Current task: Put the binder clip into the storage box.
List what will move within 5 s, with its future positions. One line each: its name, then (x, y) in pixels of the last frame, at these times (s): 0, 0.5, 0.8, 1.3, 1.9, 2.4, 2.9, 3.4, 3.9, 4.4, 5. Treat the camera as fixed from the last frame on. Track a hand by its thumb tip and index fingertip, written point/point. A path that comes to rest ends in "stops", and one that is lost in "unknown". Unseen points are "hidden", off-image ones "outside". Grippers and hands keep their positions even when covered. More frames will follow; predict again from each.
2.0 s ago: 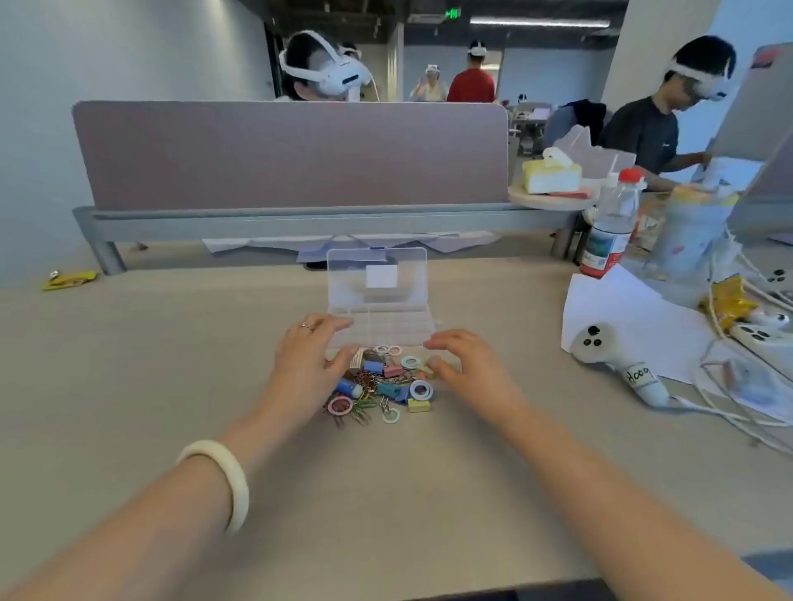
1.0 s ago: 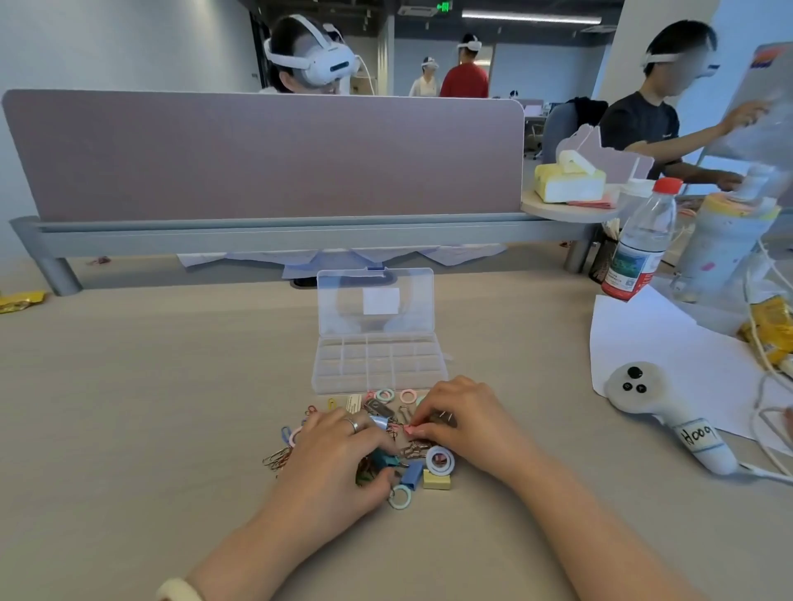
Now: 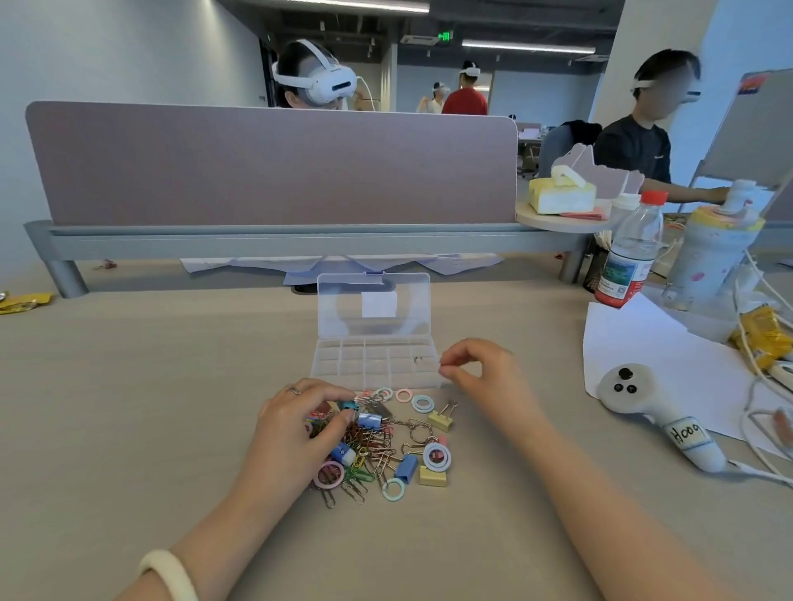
small pink binder clip: (440, 366) (418, 350) (421, 359) (432, 363) stops
teal binder clip: (347, 405) (340, 397) (350, 377) (391, 353) (401, 359) stops
yellow binder clip: (440, 420) (440, 420) (440, 420) (440, 420) (440, 420) (438, 419) (444, 422) (452, 389) (443, 342) (429, 354) (423, 359)
yellow binder clip: (432, 476) (432, 476) (432, 476) (432, 476) (432, 476) (432, 476) (432, 476) (428, 471) hidden hidden (343, 341)
large pale blue tape roll: (436, 456) (436, 456) (436, 456) (436, 456) (436, 456) (436, 456) (436, 456) (438, 458) (403, 429) (409, 435) (409, 435)
small pale blue tape roll: (436, 456) (436, 456) (436, 456) (436, 456) (436, 456) (436, 456) (436, 456) (437, 458) (403, 430) (383, 439) (383, 439)
left hand: (356, 411)/(362, 402) (343, 403)/(354, 393) (353, 380)/(359, 372) (394, 349)/(400, 343) (402, 351)/(408, 347) (391, 379)/(397, 374) (441, 488)/(428, 457) (458, 476)/(418, 458) (409, 445)/(388, 447) (367, 397)/(365, 409) (370, 342)/(367, 330)
right hand: (442, 370)/(442, 366) (425, 352)/(418, 349) (427, 354)/(422, 353) (443, 344)/(435, 346) (455, 360)/(446, 362) (446, 418)/(431, 399) (436, 435)/(432, 414) (441, 398)/(438, 379) (441, 340)/(442, 336) (422, 352)/(424, 344) (419, 359)/(418, 354)

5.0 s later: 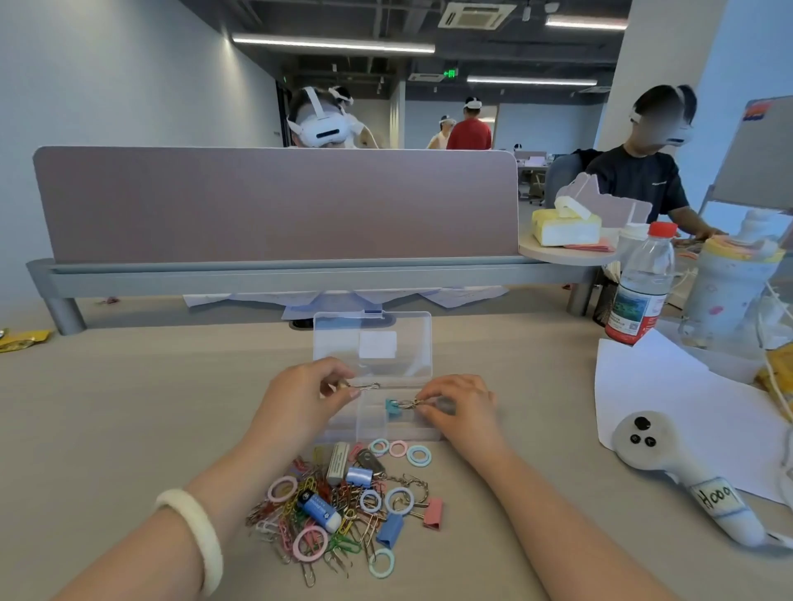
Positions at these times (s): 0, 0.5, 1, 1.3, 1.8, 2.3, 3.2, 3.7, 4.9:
yellow binder clip: (332, 387) (368, 383) hidden hidden hidden (365, 392) stops
pink binder clip: (434, 512) (434, 512) (434, 512) (434, 512) (439, 483) (456, 415) (421, 383) (425, 385) (423, 389)
blue binder clip: (390, 530) (390, 530) (390, 530) (390, 530) (390, 530) (392, 532) (360, 436) (369, 365) (383, 389)
left hand: (361, 388)/(359, 374) (378, 383)/(378, 381) (379, 380)/(380, 376) (372, 379)/(373, 385) (381, 401)/(382, 398) (409, 549)/(405, 511) (383, 456)/(365, 431) (377, 354)/(383, 357) (384, 381)/(391, 374)
right hand: (416, 403)/(415, 397) (427, 395)/(419, 392) (444, 431)/(435, 425) (436, 489)/(433, 466) (433, 491)/(434, 477) (451, 415)/(452, 410) (416, 386)/(415, 383) (425, 375)/(423, 386) (441, 385)/(429, 391)

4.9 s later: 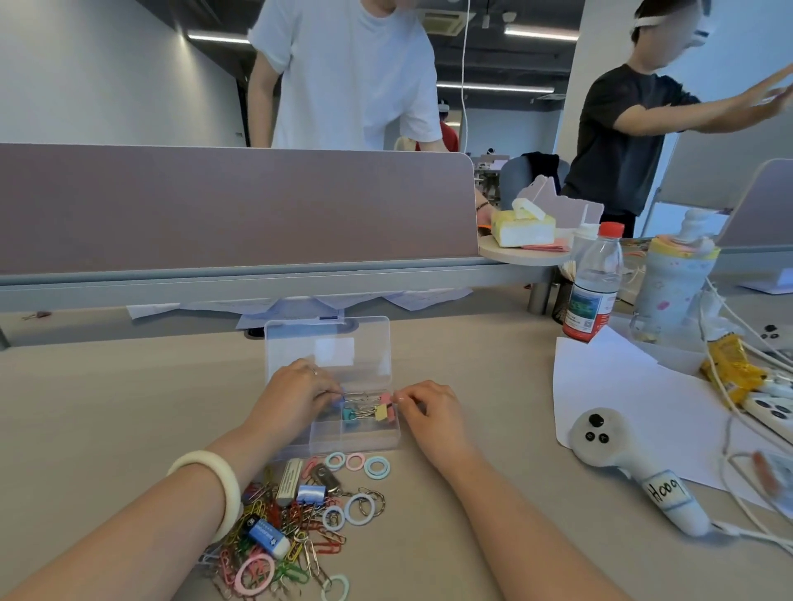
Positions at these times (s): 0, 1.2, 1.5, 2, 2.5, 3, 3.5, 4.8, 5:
blue binder clip: (311, 494) (311, 494) (311, 494) (311, 494) (308, 492) (336, 440) (378, 373) (362, 398) (362, 398)
left hand: (341, 391)/(349, 383) (337, 378)/(342, 380) (335, 380)/(330, 381) (321, 382)/(315, 385) (255, 452)/(268, 436) (253, 456)/(266, 437) (255, 449)/(269, 435) (282, 456)/(279, 446) (315, 472)/(288, 464)
right hand: (400, 392)/(388, 399) (396, 403)/(385, 411) (393, 400)/(384, 410) (376, 415)/(375, 407) (309, 503)/(302, 478) (343, 449)/(318, 413) (368, 381)/(368, 367) (348, 438)/(344, 439) (335, 458)/(336, 460)

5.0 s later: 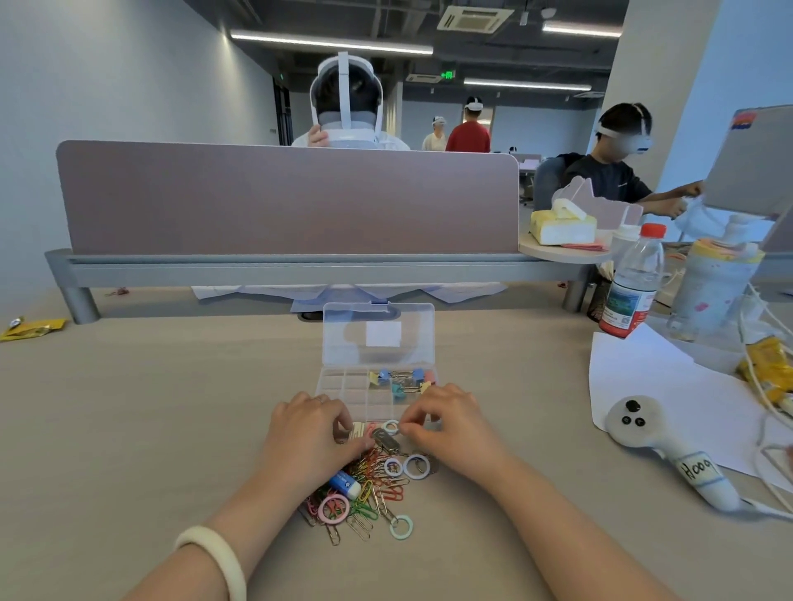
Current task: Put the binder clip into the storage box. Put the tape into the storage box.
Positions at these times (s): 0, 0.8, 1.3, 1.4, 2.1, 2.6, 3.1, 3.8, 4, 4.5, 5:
white eraser: (361, 430) (323, 395) (345, 408) (345, 410) (336, 410) stops
blue and white eraser: (344, 485) (339, 478) (387, 389) (378, 384) (337, 398) (342, 402) stops
small metal sharpener: (385, 440) (385, 440) (385, 440) (385, 440) (385, 440) (385, 440) (381, 436) (379, 439) (383, 430) (404, 366) (408, 394)
left hand: (379, 432)/(355, 425) (309, 392)/(318, 388) (337, 392)/(339, 395) (333, 393)/(337, 395) (303, 383)/(309, 386) (310, 392)/(315, 395) (322, 432)/(326, 434) (322, 410)/(328, 395) stops
right hand: (396, 421)/(396, 424) (331, 481)/(337, 466) (396, 389)/(393, 386) (389, 377)/(387, 381) (340, 378)/(346, 384) (364, 382)/(367, 387) (374, 440)/(386, 428) (379, 440)/(385, 426) (385, 433)/(388, 429) (410, 372)/(408, 367) (411, 395)/(410, 390)

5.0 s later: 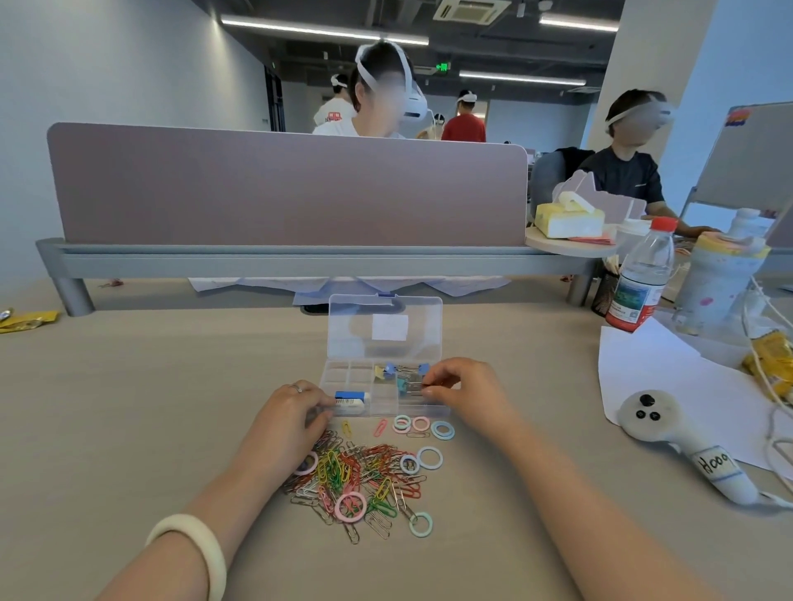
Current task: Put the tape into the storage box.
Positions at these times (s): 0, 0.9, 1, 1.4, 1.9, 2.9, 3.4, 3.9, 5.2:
small metal sharpener: (420, 389) (422, 408) stops
pale pink tape roll: (305, 462) (305, 462) (304, 461) (322, 457) (333, 431) (384, 406) (395, 410) (392, 414) (405, 430)
pale green tape roll: (442, 430) (442, 430) (442, 430) (437, 435) (436, 434) (414, 413) (404, 412) (397, 418) (408, 431)
small light blue tape roll: (442, 430) (442, 430) (442, 430) (438, 434) (462, 436) hidden hidden hidden hidden
large pale blue tape roll: (429, 457) (429, 457) (429, 457) (429, 457) (429, 457) (429, 457) (429, 457) (429, 457) (423, 435)
left hand: (329, 405)/(338, 396) (316, 434)/(314, 437) (315, 456)/(307, 452) (326, 471)/(321, 470) (336, 444)/(336, 449) (389, 407)/(390, 418) (397, 401)/(401, 412) (407, 409)/(390, 436) (412, 437)/(411, 443)
right hand: (423, 390)/(422, 384) (436, 444)/(439, 430) (437, 442)/(440, 434) (435, 423)/(435, 427) (459, 421)/(455, 424) (418, 420)/(422, 422) (404, 426)/(422, 389) (404, 425)/(409, 396) (418, 442)/(434, 438)

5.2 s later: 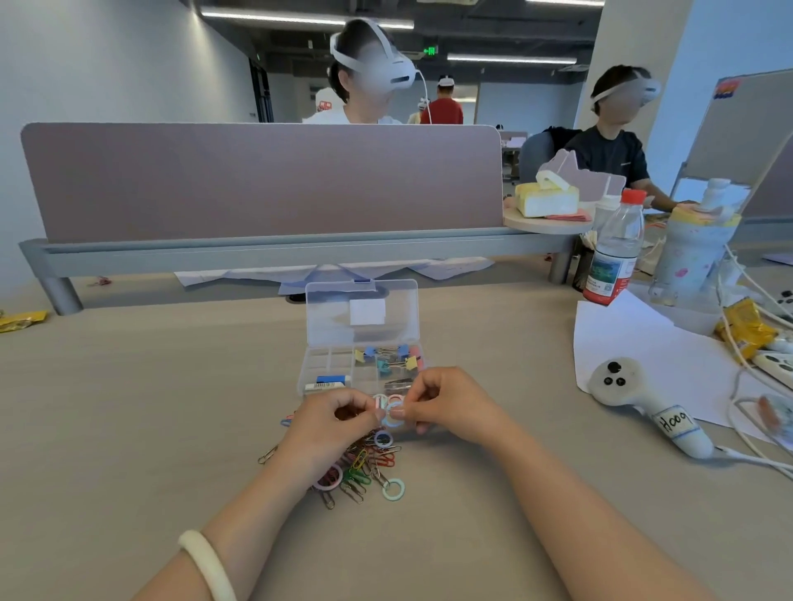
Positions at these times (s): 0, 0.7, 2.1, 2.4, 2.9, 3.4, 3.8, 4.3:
pale pink tape roll: (379, 404) (380, 404) (353, 383) (355, 384) (361, 354) (364, 345) hidden hidden
pale green tape roll: (382, 405) (384, 406) (357, 385) (358, 386) (363, 355) (366, 346) hidden hidden
large pale blue tape roll: (395, 408) (388, 407) (361, 385) (362, 388) (365, 356) (367, 347) hidden hidden
large pink tape roll: (327, 477) (327, 477) (372, 387) (367, 389) (366, 358) (368, 349) hidden hidden
left hand: (385, 410)/(384, 415) (391, 414)/(389, 413) (370, 385)/(369, 397) (371, 384)/(374, 389) (368, 359)/(354, 380) (361, 347)/(348, 353) (371, 360)/(362, 363) (376, 360)/(356, 367)
right hand: (391, 414)/(406, 411) (387, 414)/(394, 414) (370, 400)/(375, 367) (366, 405)/(368, 352) (414, 379)/(411, 363) (421, 373)/(415, 367) stops

